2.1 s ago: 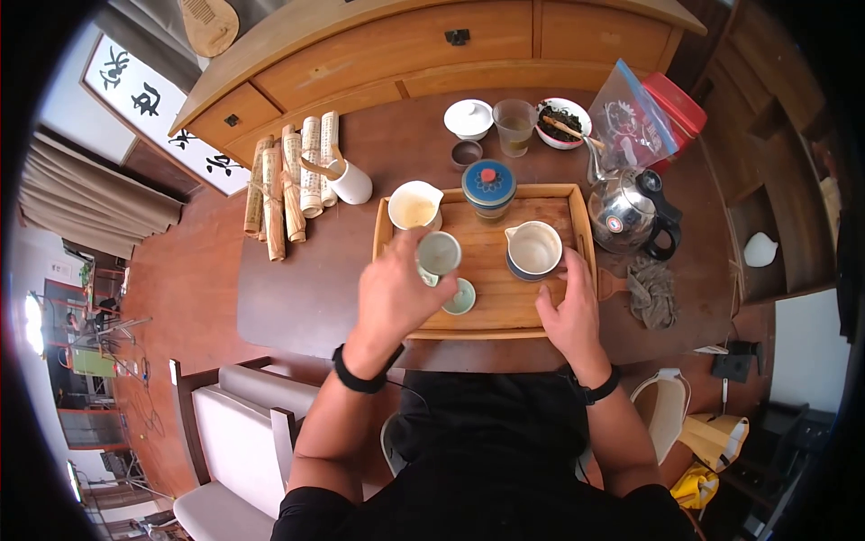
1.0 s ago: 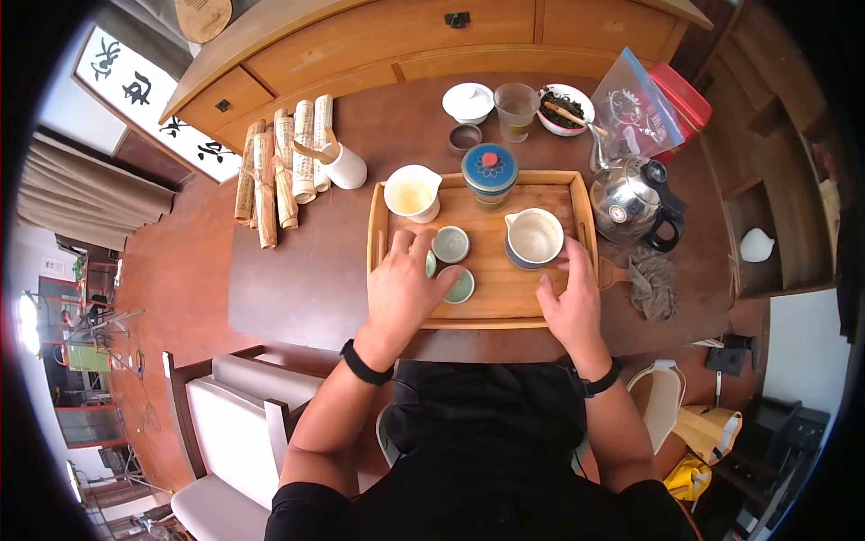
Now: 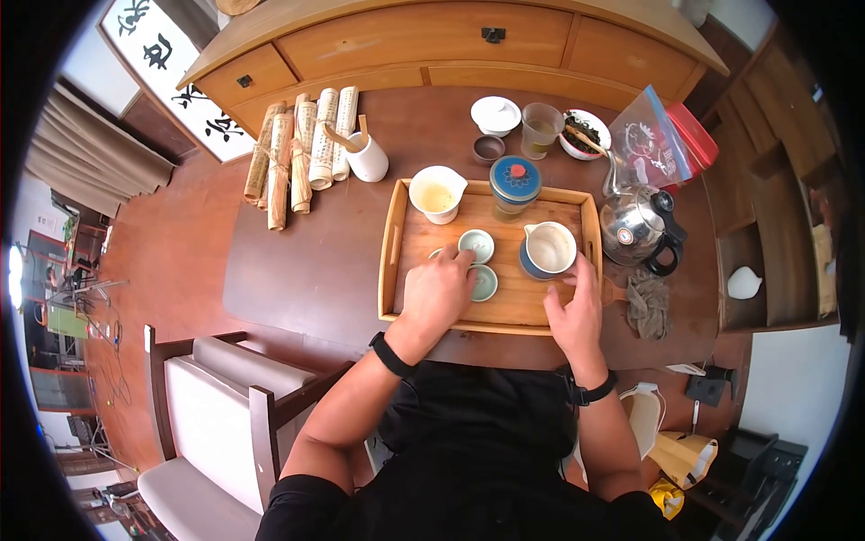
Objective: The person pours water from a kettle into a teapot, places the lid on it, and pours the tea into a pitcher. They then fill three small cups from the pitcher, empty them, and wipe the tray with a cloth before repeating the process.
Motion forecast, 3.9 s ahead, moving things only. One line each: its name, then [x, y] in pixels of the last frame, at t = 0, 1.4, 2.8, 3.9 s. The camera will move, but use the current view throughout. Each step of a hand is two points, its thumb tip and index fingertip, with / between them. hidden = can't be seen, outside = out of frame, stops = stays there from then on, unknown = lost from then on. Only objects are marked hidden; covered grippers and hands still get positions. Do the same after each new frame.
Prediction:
blue teapot lid with red knob: [515, 177] [515, 177] [538, 176] [480, 234]
blue tea infuser basket: [514, 200] [514, 200] [549, 187] [547, 242]
left hand: [473, 275]/[470, 260] [437, 277]/[432, 275] [545, 203]/[542, 139] [471, 241]/[473, 224]
right hand: [551, 288]/[572, 250] [682, 244]/[680, 242] [657, 237]/[659, 239] [656, 238]/[657, 241]

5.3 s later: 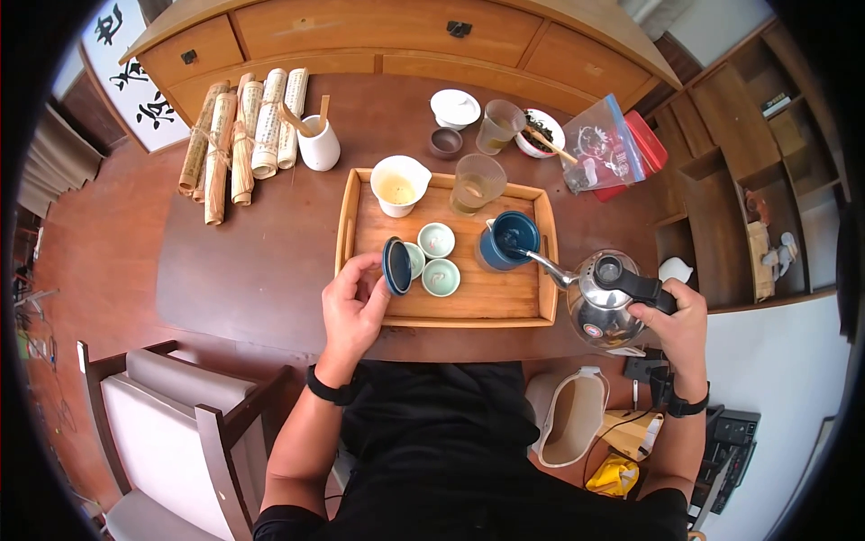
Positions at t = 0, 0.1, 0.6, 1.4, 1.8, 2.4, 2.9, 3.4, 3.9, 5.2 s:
blue teapot lid with red knob: [396, 266] [397, 267] [397, 268] [396, 268] [396, 267] [397, 268] [398, 267] [396, 267] [392, 266] [509, 219]
steel gooseneck kettle: [610, 298] [612, 296] [618, 288] [619, 285] [620, 285] [611, 289] [610, 290] [624, 269] [591, 214] [608, 218]
left hand: [389, 275]/[382, 258] [391, 275]/[383, 258] [390, 276]/[383, 259] [390, 277]/[383, 260] [390, 277]/[384, 260] [391, 277]/[385, 260] [393, 275]/[386, 259] [393, 275]/[386, 259] [392, 275]/[385, 259] [517, 225]/[519, 204]
right hand: [630, 308]/[655, 309] [632, 307]/[657, 307] [639, 295]/[665, 297] [642, 293]/[670, 293] [641, 293]/[668, 293] [637, 295]/[656, 299] [635, 298]/[655, 301] [659, 281]/[660, 271] [618, 224]/[617, 232] [542, 272]/[547, 267]

